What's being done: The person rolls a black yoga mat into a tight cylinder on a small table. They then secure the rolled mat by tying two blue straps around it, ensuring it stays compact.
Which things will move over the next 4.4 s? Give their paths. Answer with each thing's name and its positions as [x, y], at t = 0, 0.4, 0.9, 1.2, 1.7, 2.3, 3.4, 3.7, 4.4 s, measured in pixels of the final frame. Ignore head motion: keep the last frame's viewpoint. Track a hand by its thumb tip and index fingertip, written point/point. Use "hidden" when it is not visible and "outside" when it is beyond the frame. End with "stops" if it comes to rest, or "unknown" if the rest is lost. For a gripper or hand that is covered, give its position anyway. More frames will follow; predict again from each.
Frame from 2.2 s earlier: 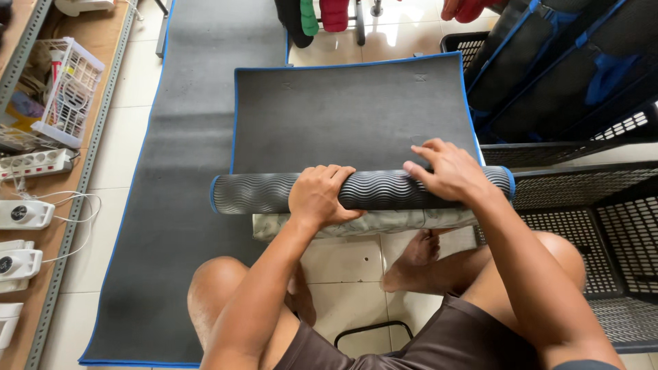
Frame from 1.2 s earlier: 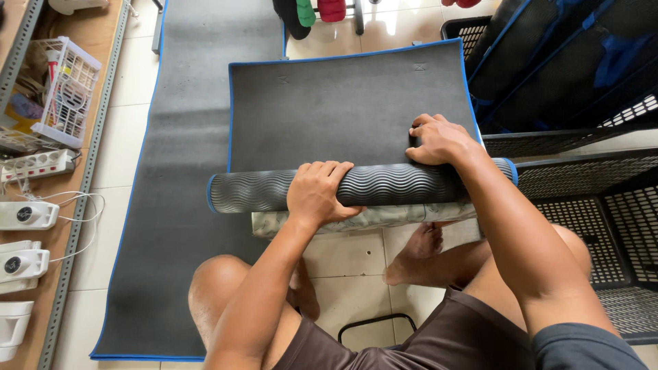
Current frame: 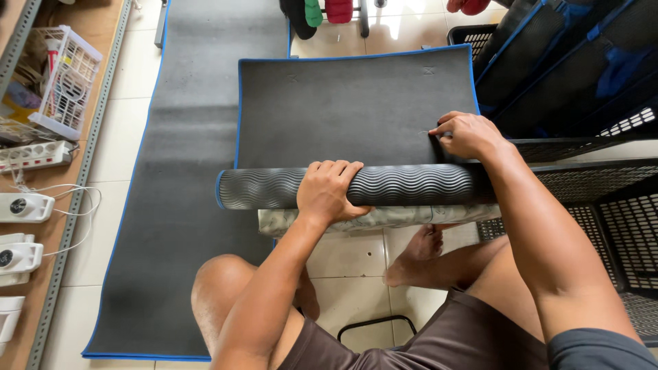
left hand: [370, 207]/[359, 167] [370, 207]/[359, 166] [368, 204]/[356, 160] [359, 203]/[340, 163] [357, 203]/[338, 162] [364, 207]/[342, 158] [361, 203]/[344, 162] [361, 208]/[348, 158] [364, 203]/[347, 158]
right hand: [443, 137]/[432, 135] [447, 137]/[444, 123] [395, 201]/[403, 159] [397, 202]/[406, 154] [401, 202]/[406, 161] [387, 203]/[393, 161] [385, 200]/[395, 154] [387, 202]/[390, 160] [396, 199]/[405, 159]

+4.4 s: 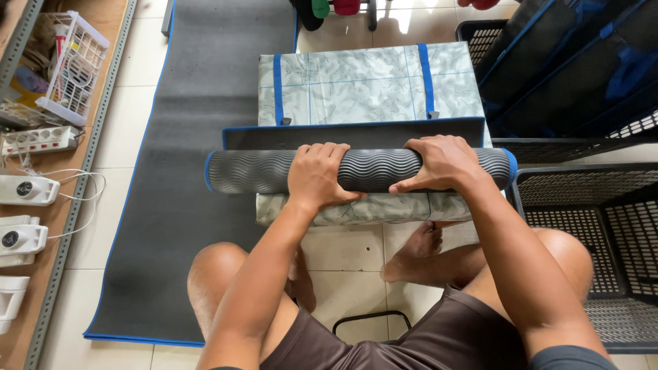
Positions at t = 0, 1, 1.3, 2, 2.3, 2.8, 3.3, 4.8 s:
black yoga mat with blue trim: [361, 168] [358, 166] [354, 169] [349, 161] [344, 169] [325, 185] [327, 188] [364, 180]
blue strap with buckle: [427, 81] [427, 81] [427, 81] [427, 81] [427, 81] [427, 81] [427, 81] [411, 136]
left hand: [361, 196]/[346, 150] [377, 190]/[344, 155] [377, 188]/[342, 151] [364, 190]/[342, 141] [391, 195]/[363, 137] [401, 201]/[403, 150] [403, 200]/[403, 156] [398, 210]/[395, 148]
right hand: [393, 193]/[404, 153] [399, 190]/[418, 141] [398, 190]/[415, 145] [414, 186]/[444, 140] [403, 189]/[436, 148] [410, 199]/[418, 154] [427, 169]/[432, 152] [387, 213]/[374, 217]

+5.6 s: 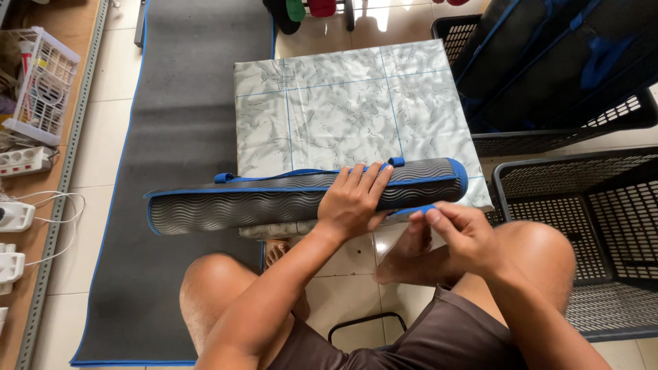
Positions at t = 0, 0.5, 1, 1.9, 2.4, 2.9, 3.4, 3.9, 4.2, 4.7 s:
blue strap with buckle: [415, 211] [426, 186] [448, 210] [417, 234] [401, 177] [422, 182] [421, 186] stops
left hand: [388, 210]/[391, 166] [397, 205]/[389, 167] [396, 190]/[384, 153] [393, 197]/[384, 158] [388, 185]/[387, 167] [396, 174]/[385, 176] [397, 176]/[396, 156] [396, 183]/[413, 156] [402, 185]/[414, 154] [400, 182]/[407, 171]
right hand: [428, 214]/[413, 220] [443, 183]/[422, 195] [494, 239]/[470, 248] [424, 247]/[407, 253] [418, 138]/[403, 140] [424, 144]/[408, 143] [427, 145]/[411, 148] [428, 145]/[413, 148] [438, 146]/[420, 147] [444, 149]/[426, 146]

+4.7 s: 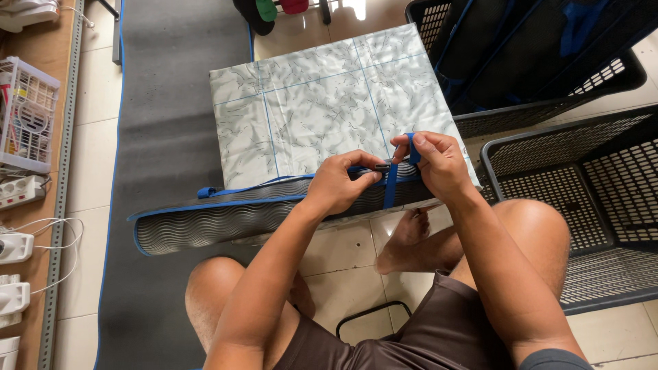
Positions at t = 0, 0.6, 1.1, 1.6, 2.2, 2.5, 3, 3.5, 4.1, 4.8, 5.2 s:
left hand: [377, 175]/[383, 162] [382, 186]/[383, 174] [377, 186]/[379, 178] [380, 177]/[379, 169] [378, 186]/[380, 177] [380, 180]/[380, 173] [381, 176]/[367, 174] [384, 172]/[371, 144] [379, 179]/[375, 173] stops
right hand: [417, 136]/[400, 135] [391, 136]/[380, 157] [356, 135]/[356, 157] [348, 133]/[350, 154] [382, 132]/[391, 143] [395, 181]/[395, 174] [387, 179]/[390, 175] stops

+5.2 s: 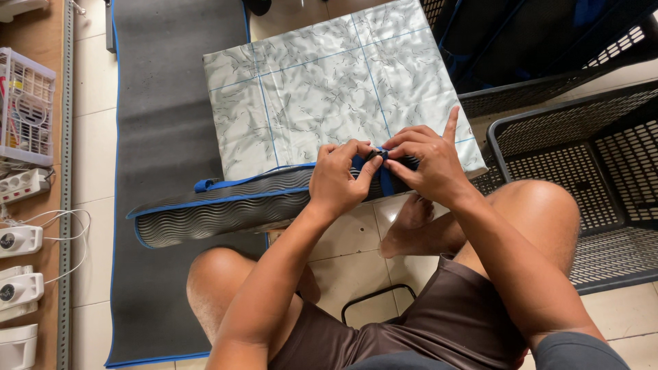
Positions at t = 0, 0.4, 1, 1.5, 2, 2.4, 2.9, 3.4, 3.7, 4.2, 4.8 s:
left hand: [379, 161]/[372, 157] [374, 158]/[371, 156] [386, 179]/[382, 176] [388, 179]/[383, 177] [390, 179]/[389, 180] [390, 179]/[386, 185] [380, 180]/[378, 154] [375, 170]/[376, 170] [381, 176]/[379, 178] [392, 195]/[384, 160] [376, 199]/[349, 144]
right hand: [385, 160]/[387, 158] [391, 163]/[397, 159] [397, 153]/[408, 157] [400, 152]/[394, 149] [394, 151]/[400, 151] [397, 147]/[400, 150] [402, 154]/[394, 140] [400, 151]/[395, 145] [400, 148]/[397, 145] [398, 153]/[393, 141] [405, 145]/[396, 138]

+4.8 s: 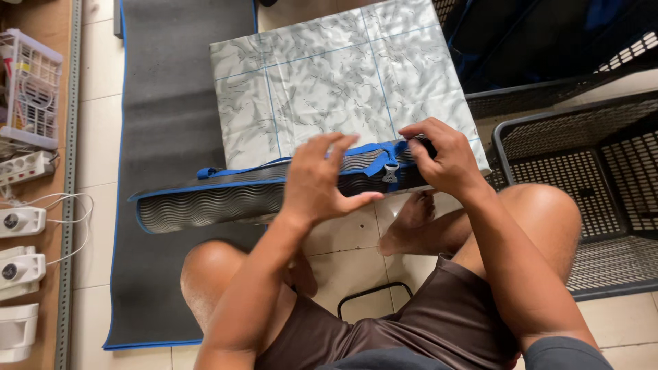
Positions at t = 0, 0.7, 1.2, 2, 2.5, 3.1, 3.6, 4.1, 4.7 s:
black yoga mat with blue trim: [295, 189] [330, 176] [336, 177] [362, 155] [363, 155] [365, 157] [370, 158] [373, 159] [358, 178]
blue strap with buckle: [206, 173] [206, 173] [206, 173] [256, 158] [250, 169] [251, 175] [258, 176] [268, 182] [268, 203]
left hand: [379, 194]/[355, 137] [352, 188]/[344, 157] [309, 163]/[285, 124] [275, 172]/[274, 155] [262, 171]/[258, 157] [277, 185]/[264, 140] [280, 189]/[274, 149] [285, 190]/[282, 154] [251, 153]/[283, 168]
right hand: [411, 141]/[402, 133] [343, 225]/[310, 169] [347, 199]/[331, 151] [365, 187]/[353, 120] [281, 165]/[271, 143] [280, 195]/[273, 154] [293, 204]/[284, 143] [313, 199]/[274, 158] [329, 220]/[282, 177]

